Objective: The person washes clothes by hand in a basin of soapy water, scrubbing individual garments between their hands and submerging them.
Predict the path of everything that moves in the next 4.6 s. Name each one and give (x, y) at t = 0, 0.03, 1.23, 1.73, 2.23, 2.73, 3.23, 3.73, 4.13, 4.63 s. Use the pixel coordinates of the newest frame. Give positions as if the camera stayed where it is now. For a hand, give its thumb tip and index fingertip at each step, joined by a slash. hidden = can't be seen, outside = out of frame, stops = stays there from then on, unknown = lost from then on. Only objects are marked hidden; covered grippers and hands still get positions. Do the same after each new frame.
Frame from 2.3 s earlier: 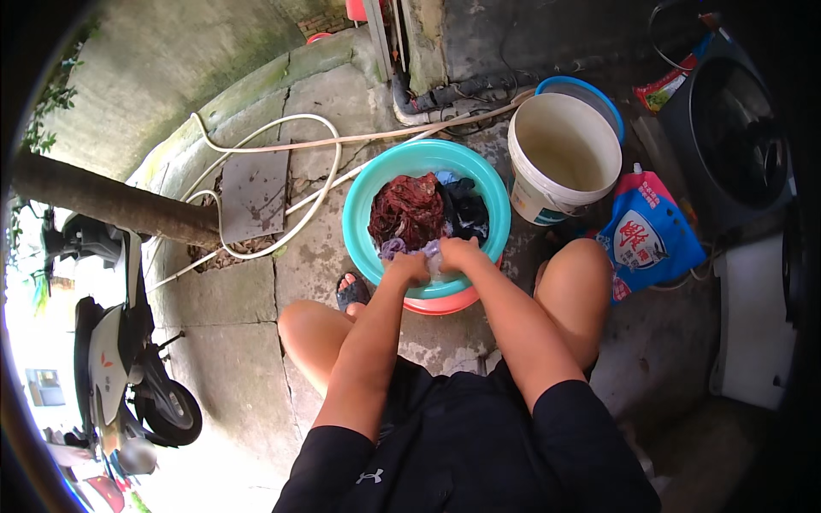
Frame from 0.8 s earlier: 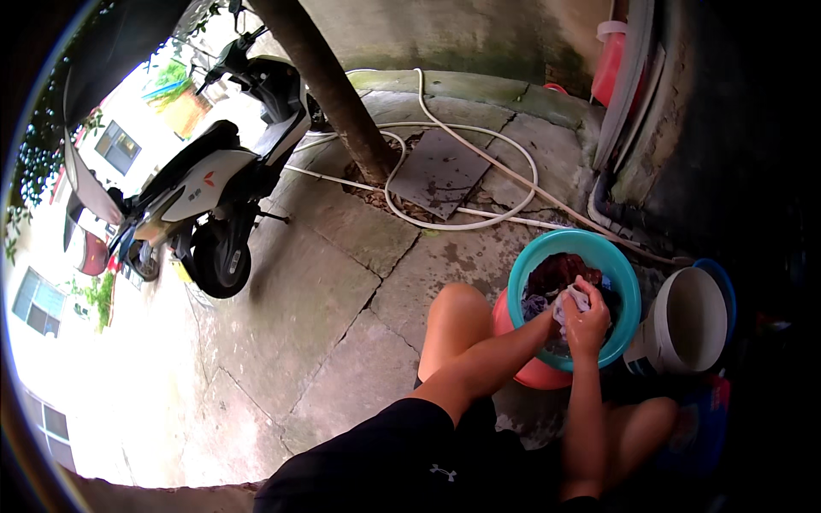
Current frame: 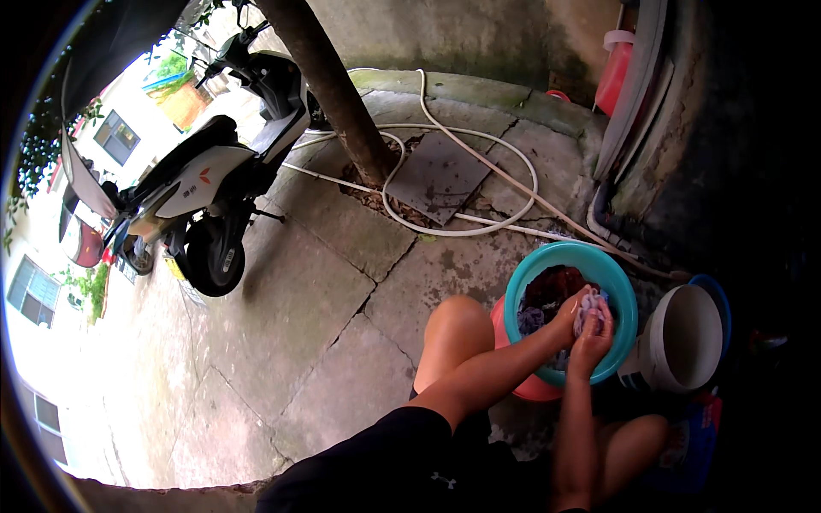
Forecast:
pale lavender small garment: (589, 309) (560, 299) (582, 311) (559, 302) (553, 304) (572, 319) (585, 320) (573, 319) (577, 312) (565, 325)
left hand: (587, 287)/(597, 292) (583, 290)/(594, 294) (588, 296)/(600, 301) (568, 278)/(581, 297) (565, 286)/(578, 292) (575, 299)/(586, 307) (589, 311)/(593, 304) (594, 312)/(586, 320) (582, 281)/(582, 306) (573, 299)/(572, 294)
right hand: (596, 311)/(601, 301) (589, 309)/(595, 298) (593, 314)/(595, 301) (564, 309)/(575, 298) (556, 306)/(570, 295) (584, 302)/(592, 293) (602, 305)/(595, 296) (598, 303)/(580, 307) (597, 312)/(579, 307) (592, 314)/(588, 312)

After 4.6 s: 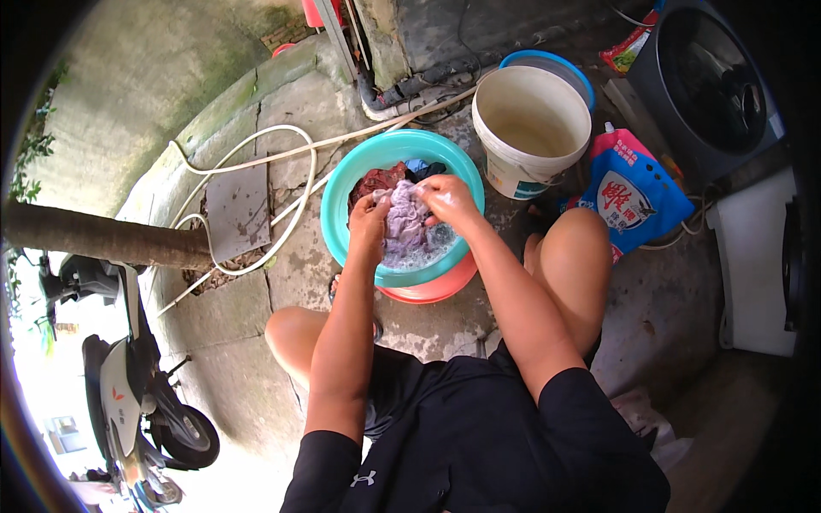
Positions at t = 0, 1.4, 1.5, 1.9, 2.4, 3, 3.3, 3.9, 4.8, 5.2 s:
pale lavender small garment: (405, 221) (400, 243) (385, 241) (397, 200) (404, 204) (370, 208) (385, 207) (368, 215) (403, 205) (400, 222)
left hand: (389, 196)/(388, 191) (391, 225)/(401, 234) (380, 210)/(397, 221) (369, 192)/(390, 193) (378, 197)/(397, 192) (366, 190)/(387, 186) (367, 184)/(388, 180) (366, 196)/(385, 188) (391, 187)/(406, 195) (381, 180)/(403, 186)
right hand: (418, 190)/(416, 190) (390, 241)/(401, 244) (372, 234)/(384, 238) (386, 214)/(397, 192) (384, 206)/(384, 191) (375, 215)/(376, 196) (380, 210)/(379, 197) (373, 213)/(380, 189) (409, 187)/(396, 200) (392, 193)/(385, 205)

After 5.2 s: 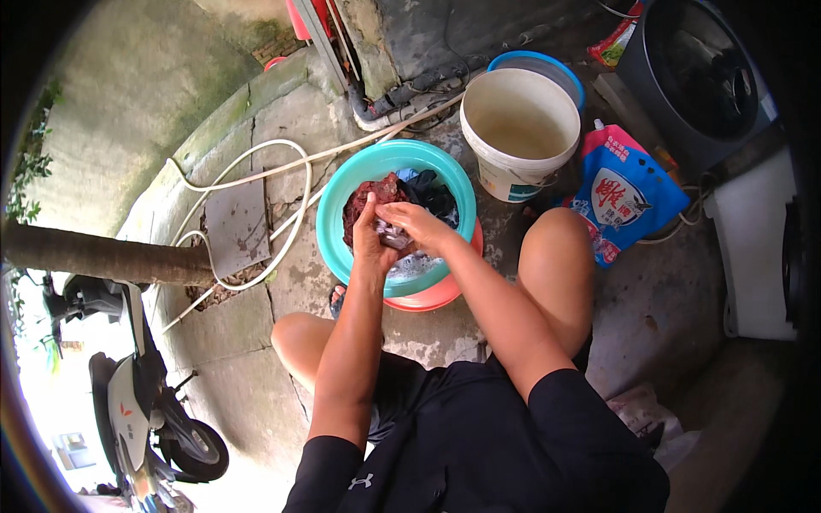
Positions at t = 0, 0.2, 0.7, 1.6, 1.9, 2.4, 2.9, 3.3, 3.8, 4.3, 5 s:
pale lavender small garment: (391, 233) (402, 242) (410, 257) (405, 258) (393, 254) (397, 242) (437, 230) (416, 229) (421, 255) stops
purple small garment: hidden hidden (364, 257) (364, 257) (364, 257) (364, 257) (364, 257) (364, 257) (364, 257) (407, 257) (415, 242)
left hand: (370, 194)/(392, 198) (398, 228)/(397, 222) (402, 276)/(408, 259) (405, 273)/(400, 272) (392, 238)/(397, 243) (395, 214)/(411, 207) (411, 216)/(427, 211) (407, 214)/(418, 202) (415, 226)/(421, 222) (411, 263)/(410, 254) (399, 212)/(416, 208)
right hand: (381, 206)/(376, 218) (413, 224)/(406, 216) (427, 248)/(428, 246) (426, 253)/(428, 249) (395, 264)/(401, 262) (391, 203)/(403, 206) (417, 205)/(419, 194) (404, 202)/(406, 190) (411, 212)/(413, 217) (402, 228)/(410, 235) (402, 200)/(408, 199)

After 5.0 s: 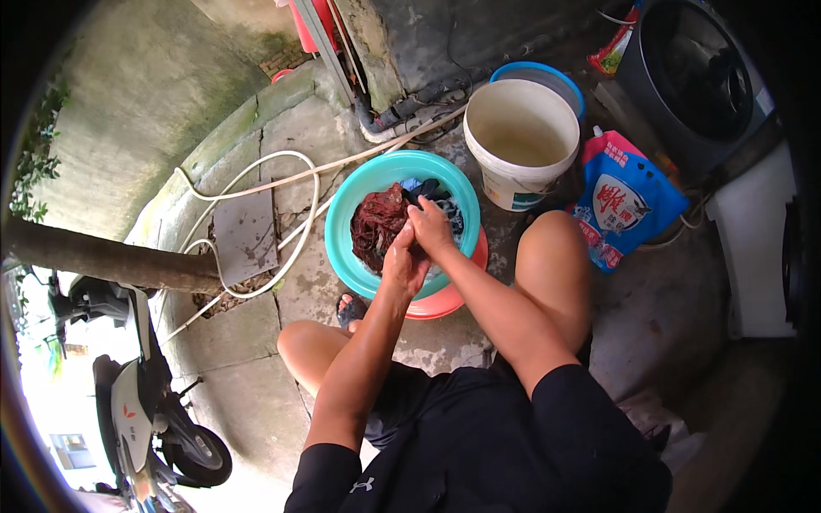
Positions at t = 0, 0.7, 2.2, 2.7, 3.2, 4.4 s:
purple small garment: (417, 246) (373, 247) (387, 250) (424, 229) (388, 229) (425, 217)
left hand: (401, 220)/(418, 216) (369, 223)/(385, 213) (387, 212)/(406, 206) (411, 213)/(418, 196) (370, 201)/(391, 194) (408, 200)/(425, 187)
right hand: (404, 209)/(410, 208) (370, 239)/(375, 218) (403, 217)/(395, 214) (420, 196)/(411, 193) (386, 219)/(381, 203) (421, 180)/(412, 174)

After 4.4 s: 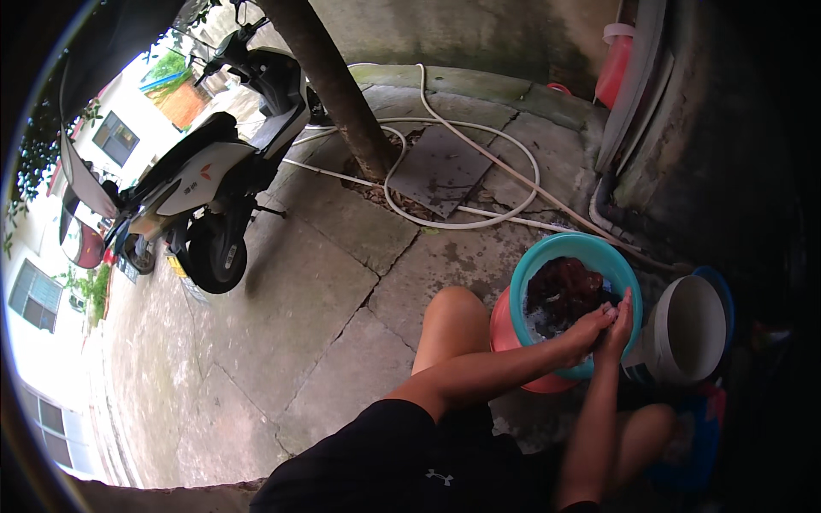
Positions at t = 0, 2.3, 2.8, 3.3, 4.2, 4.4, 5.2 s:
purple small garment: (607, 326) (599, 319) (608, 333) (588, 317) (580, 318) (585, 320) (583, 294)
left hand: (611, 305)/(621, 306) (602, 292)/(616, 297) (613, 307)/(622, 312) (593, 305)/(601, 309) (594, 310)/(592, 310) (595, 303)/(592, 313) (585, 270)/(590, 273)
right hand: (627, 301)/(622, 288) (605, 298)/(608, 282) (626, 303)/(630, 290) (606, 302)/(607, 291) (604, 298)/(583, 303) (606, 302)/(584, 302) (587, 294)/(584, 289)

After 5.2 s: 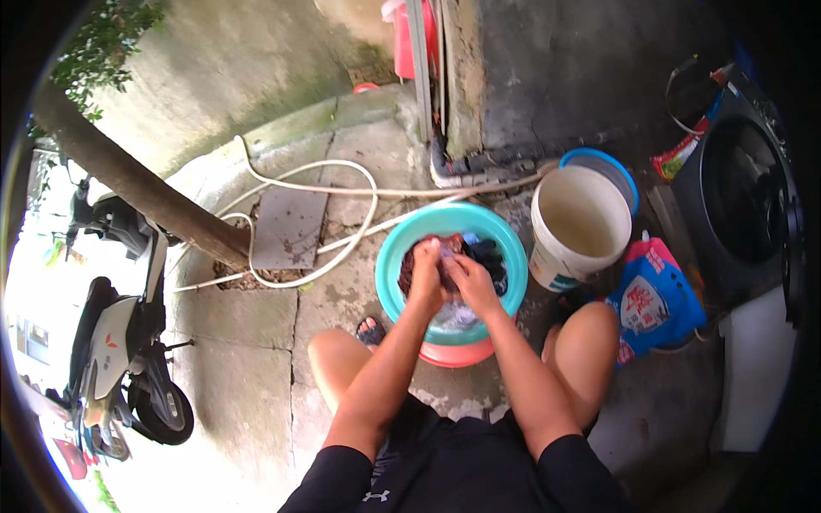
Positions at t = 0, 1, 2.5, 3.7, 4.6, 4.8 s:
purple small garment: (446, 263) (451, 308) (479, 279) (483, 279) (471, 275) (480, 273)
left hand: (433, 243)/(441, 242) (434, 325)/(434, 322) (470, 265)/(485, 259) (479, 259)/(496, 263) (467, 256)/(485, 259) (460, 248)/(475, 248)
right hand: (449, 261)/(446, 258) (456, 305)/(457, 294) (486, 258)/(482, 252) (477, 257)/(474, 248) (467, 259)/(466, 246) (479, 254)/(468, 248)

